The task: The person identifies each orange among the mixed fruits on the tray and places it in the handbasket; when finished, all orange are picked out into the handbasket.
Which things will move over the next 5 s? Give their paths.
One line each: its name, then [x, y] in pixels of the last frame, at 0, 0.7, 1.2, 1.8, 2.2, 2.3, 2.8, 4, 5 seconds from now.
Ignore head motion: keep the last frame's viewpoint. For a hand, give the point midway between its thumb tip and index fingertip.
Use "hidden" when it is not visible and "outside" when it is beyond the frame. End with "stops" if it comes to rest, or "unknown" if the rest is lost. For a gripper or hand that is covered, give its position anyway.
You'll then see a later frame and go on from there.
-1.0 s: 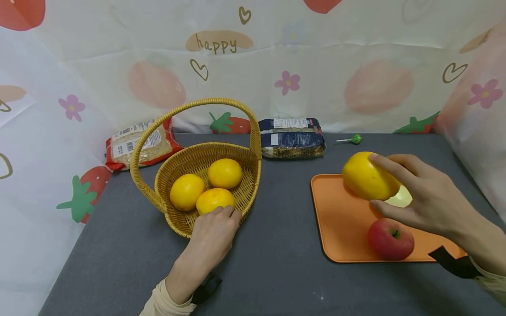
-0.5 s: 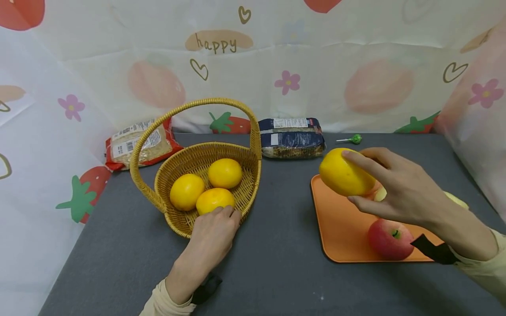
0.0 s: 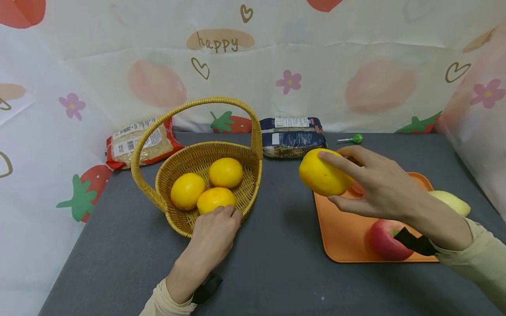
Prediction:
yellow-orange citrus fruit: [326, 172] [298, 175] [277, 175] [255, 176] [245, 178] [243, 178] [238, 180] [235, 186] [235, 186]
right hand: [318, 175] [292, 178] [272, 179] [250, 179] [240, 180] [238, 180] [236, 180] [241, 185] [240, 186]

